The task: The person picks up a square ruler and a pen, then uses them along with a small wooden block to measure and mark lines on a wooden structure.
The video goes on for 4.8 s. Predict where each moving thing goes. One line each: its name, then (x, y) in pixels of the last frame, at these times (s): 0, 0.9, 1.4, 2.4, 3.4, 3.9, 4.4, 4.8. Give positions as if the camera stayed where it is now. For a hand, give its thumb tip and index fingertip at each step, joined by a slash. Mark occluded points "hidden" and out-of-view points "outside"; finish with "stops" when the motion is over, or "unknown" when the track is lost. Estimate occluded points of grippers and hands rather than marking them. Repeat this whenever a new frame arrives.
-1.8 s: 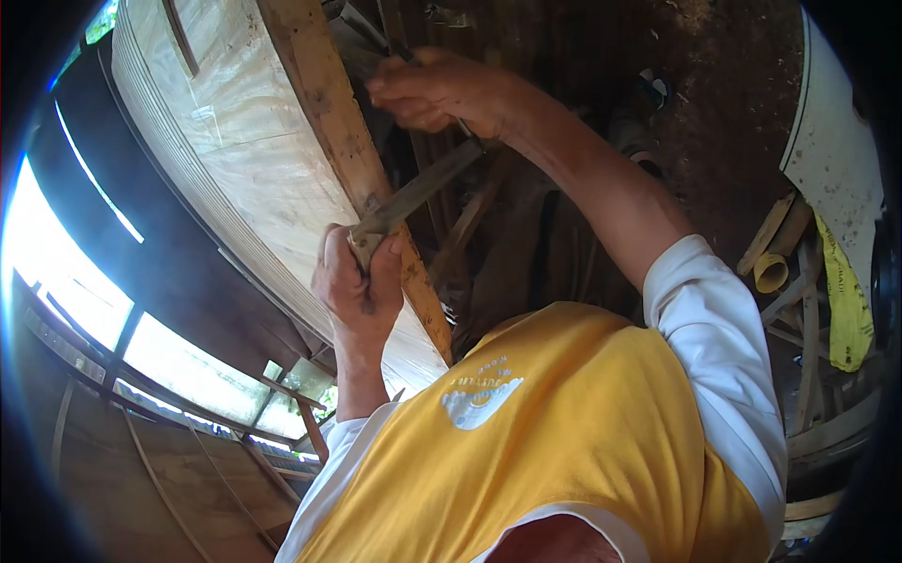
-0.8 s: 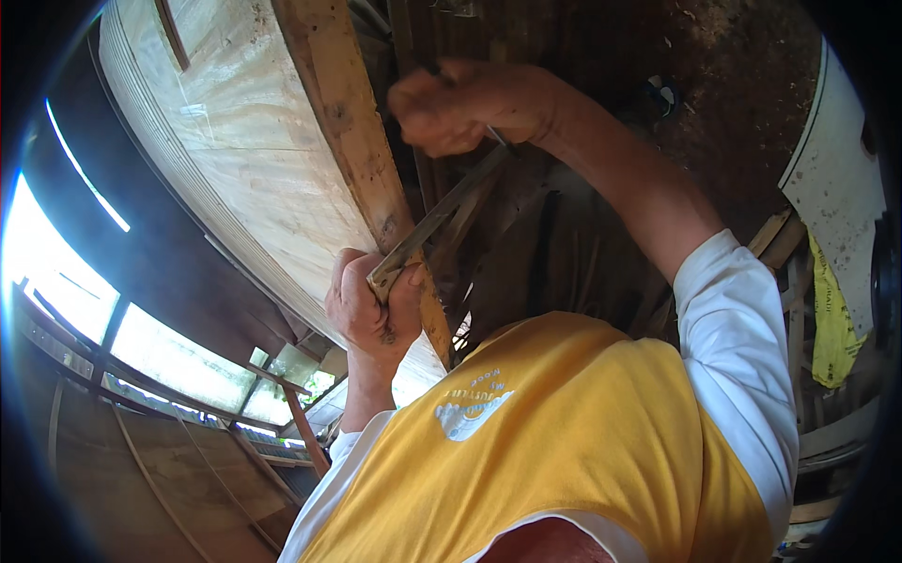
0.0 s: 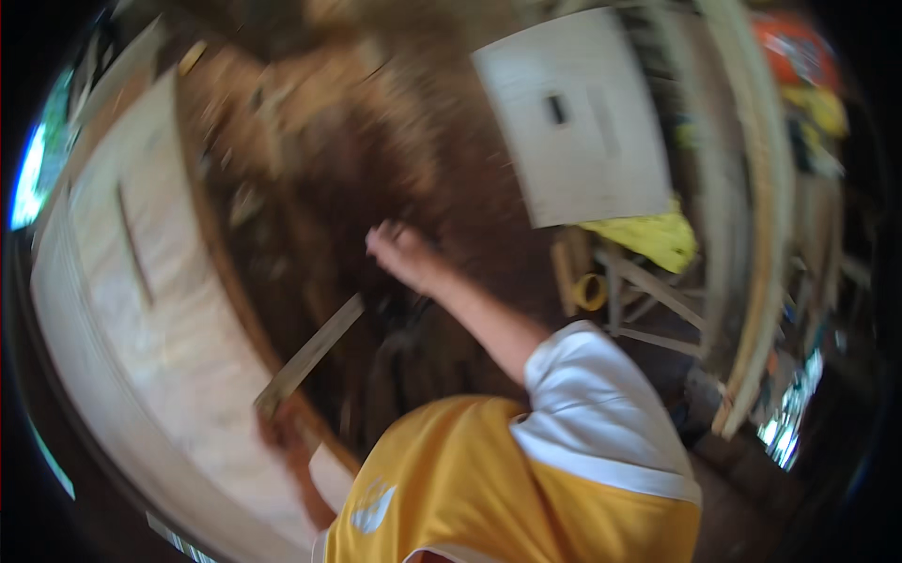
metal square ruler: (303, 363) (224, 401) (235, 394) stops
pen with black cap: (388, 236) (475, 289) (461, 332) (331, 326) (435, 134) (287, 300) (258, 330) (258, 341)
folded piece of gray sandpaper: hidden hidden hidden (810, 273) (450, 153) (308, 284) (319, 318) (307, 319)
left hand: (281, 403)/(277, 394) (277, 362)/(266, 352) (455, 370)/(458, 360) (344, 340)/(343, 346) (464, 165)/(460, 170) (324, 316)/(336, 319) (292, 329)/(299, 336) (292, 340)/(305, 339)
right hand: (369, 235)/(376, 251) (459, 296)/(450, 305) (467, 353)/(468, 336) (807, 280)/(804, 284) (503, 191)/(491, 189) (296, 283)/(298, 285) (338, 307)/(332, 264) (327, 327)/(314, 316)

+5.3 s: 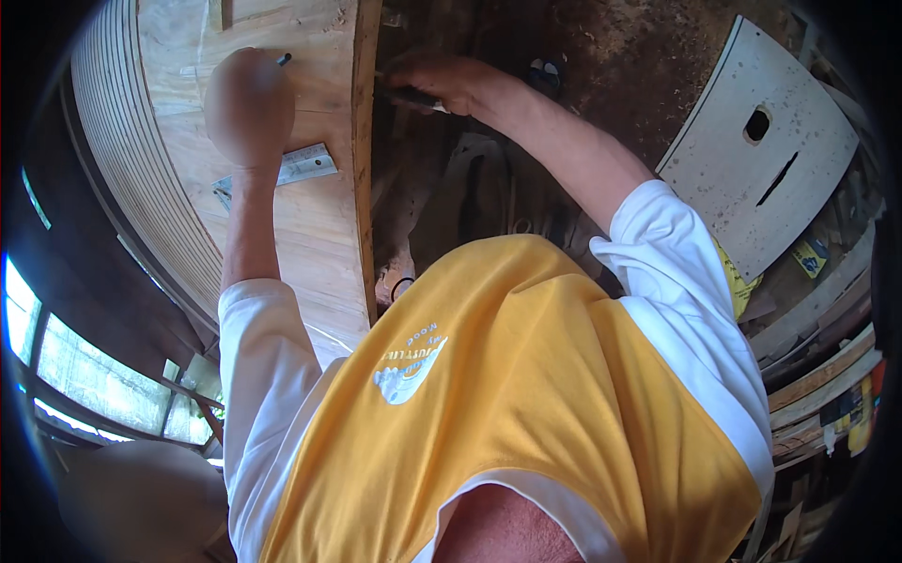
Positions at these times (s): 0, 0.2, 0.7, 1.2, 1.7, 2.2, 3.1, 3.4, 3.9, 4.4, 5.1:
pen with black cap: (273, 68) (260, 85) (253, 92) (249, 93) (250, 82) (250, 61) (244, 55) (239, 62) (236, 67) (227, 75) (235, 78)
folded piece of gray sandpaper: (414, 97) (414, 105) (410, 116) (411, 119) (386, 171) (393, 113) (370, 93) (407, 39) (369, 40) (385, 99) (404, 109)
left hand: (258, 61)/(254, 58) (258, 60)/(252, 58) (254, 61)/(247, 60) (250, 66)/(243, 65) (248, 63)/(242, 61) (253, 58)/(245, 52) (254, 52)/(239, 47) (250, 54)/(242, 48) (248, 54)/(240, 48) (243, 59)/(235, 55) (244, 62)/(239, 59)
right hand: (380, 83)/(378, 90) (379, 92)/(375, 96) (374, 101)/(368, 95) (377, 105)/(375, 106) (391, 152)/(390, 152) (379, 115)/(372, 111) (363, 83)/(348, 76) outside (381, 11)/(372, 3) (366, 77)/(369, 88) (380, 96)/(387, 108)

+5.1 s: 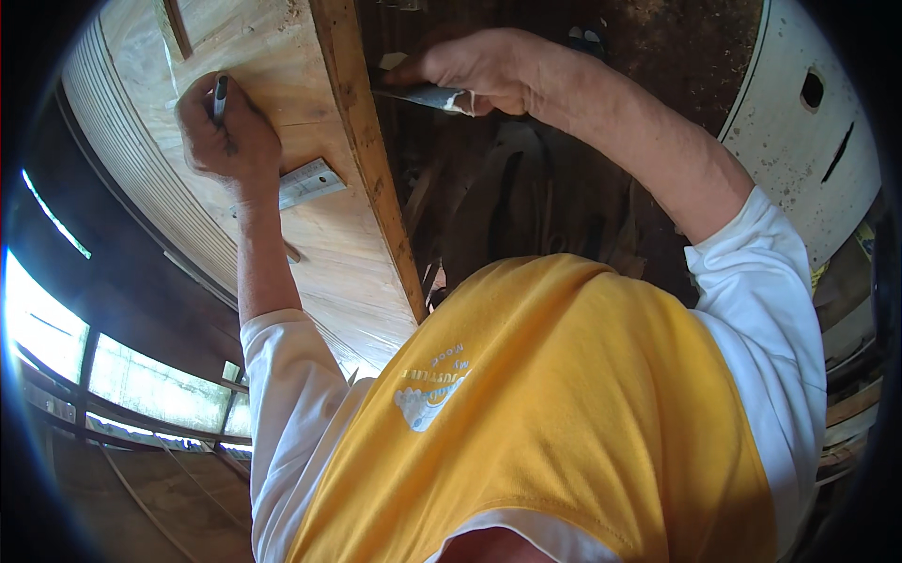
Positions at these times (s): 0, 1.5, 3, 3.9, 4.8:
metal square ruler: (296, 187) (296, 187) (322, 147) (369, 113) (373, 118)
pen with black cap: (220, 99) (239, 203) (550, 113) (541, 101) (499, 87)
folded piece of gray sandpaper: (426, 96) (172, 7) (167, 24) stops
left hand: (224, 80)/(219, 78) (266, 173)/(263, 164) (304, 223)/(275, 207) (366, 173)/(355, 191) (368, 177)/(357, 199)

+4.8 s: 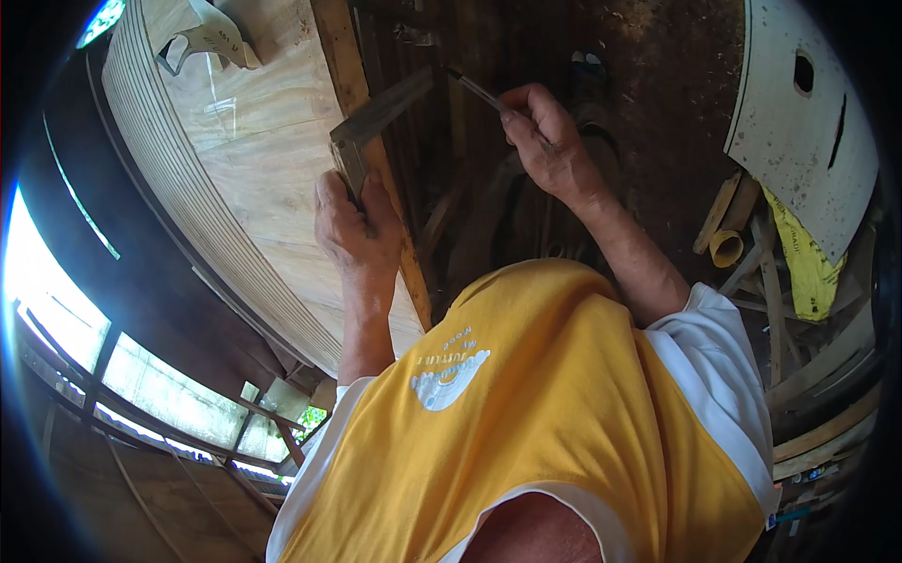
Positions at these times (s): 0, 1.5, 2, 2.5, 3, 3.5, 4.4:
metal square ruler: (369, 118) (366, 119) (369, 118) (372, 114) (375, 115) (376, 128) (402, 204)
pen with black cap: (485, 96) (412, 89) (402, 89) (405, 61) (408, 82) (387, 18) (601, 25)
left hand: (370, 176)/(361, 194) (375, 171)/(363, 185) (382, 170)/(368, 178) (381, 167)/(368, 177) (384, 165)/(370, 172) (385, 160)/(369, 167) (406, 226)/(392, 237)
right hand: (505, 117)/(503, 109) (440, 86)/(442, 75) (426, 74)/(430, 67) (439, 48)/(450, 47) (428, 78)/(436, 73) (429, 2)/(434, 11) (614, 48)/(611, 41)

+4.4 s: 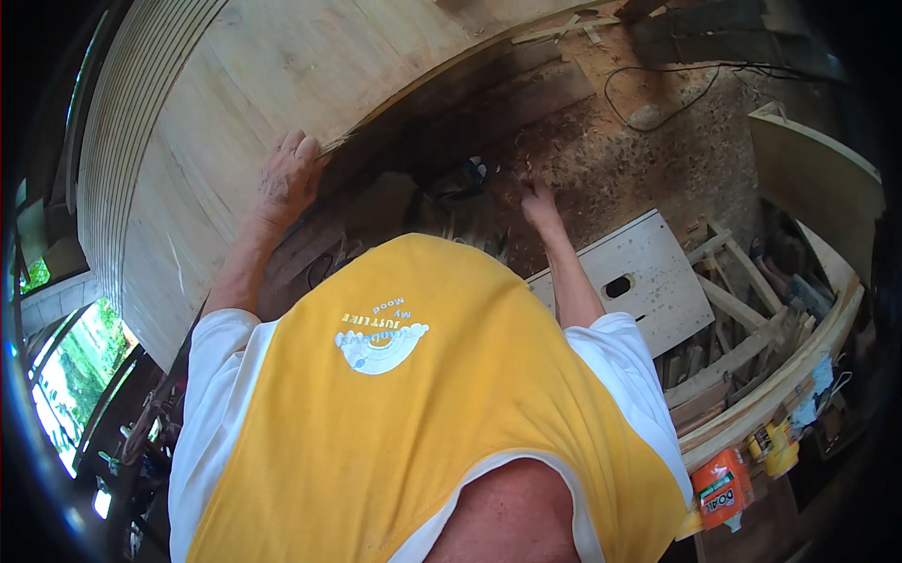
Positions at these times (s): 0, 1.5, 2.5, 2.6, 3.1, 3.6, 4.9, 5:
metal square ruler: (338, 142) (299, 237) (441, 258) (433, 263) (421, 272) (421, 268) (360, 249) (339, 254)
pen with black cap: (528, 169) (420, 205) (448, 251) (439, 251) (426, 261) (426, 261) (367, 244) (350, 250)
left hand: (323, 158)/(311, 155) (267, 242)/(264, 233) (329, 159)/(339, 142) (328, 157)/(336, 143) (325, 161)/(332, 150) (314, 210)/(321, 202) (295, 224)/(286, 202) (290, 237)/(288, 224)
right hand: (521, 185)/(523, 180) (411, 230)/(423, 226) (435, 278)/(445, 282) (432, 283)/(442, 288) (418, 288)/(425, 293) (418, 286)/(425, 291) (369, 277)/(378, 275) (356, 279)/(365, 277)

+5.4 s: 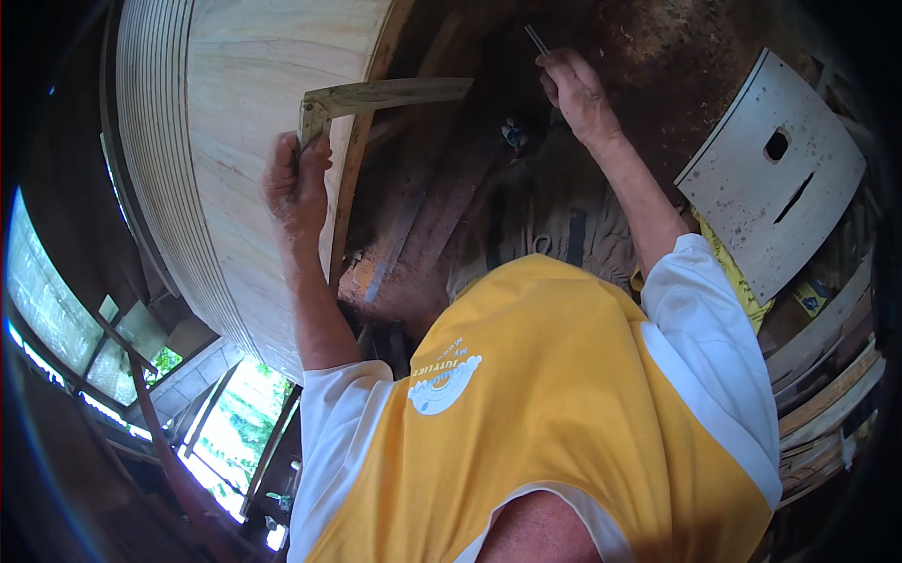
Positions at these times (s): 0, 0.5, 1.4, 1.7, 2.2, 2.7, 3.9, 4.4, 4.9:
metal square ruler: (359, 97) (377, 82) (379, 72) stops
pen with black cap: (538, 42) (486, 98) (452, 79) (452, 75) (439, 59) (439, 53) (433, 54) (416, 40) (437, 57)
left hand: (315, 144)/(321, 141) (355, 119)/(346, 121) (359, 113)/(348, 118) (361, 110)/(350, 121) (363, 112)/(353, 119) (364, 111)/(355, 119) stops
right hand: (541, 64)/(534, 68) (501, 109)/(500, 115) (474, 91)/(474, 102) (472, 85)/(474, 93) (463, 55)/(469, 55) (463, 52)/(469, 52) (458, 54)/(465, 52) (458, 52)/(459, 60) (456, 62)/(467, 63)

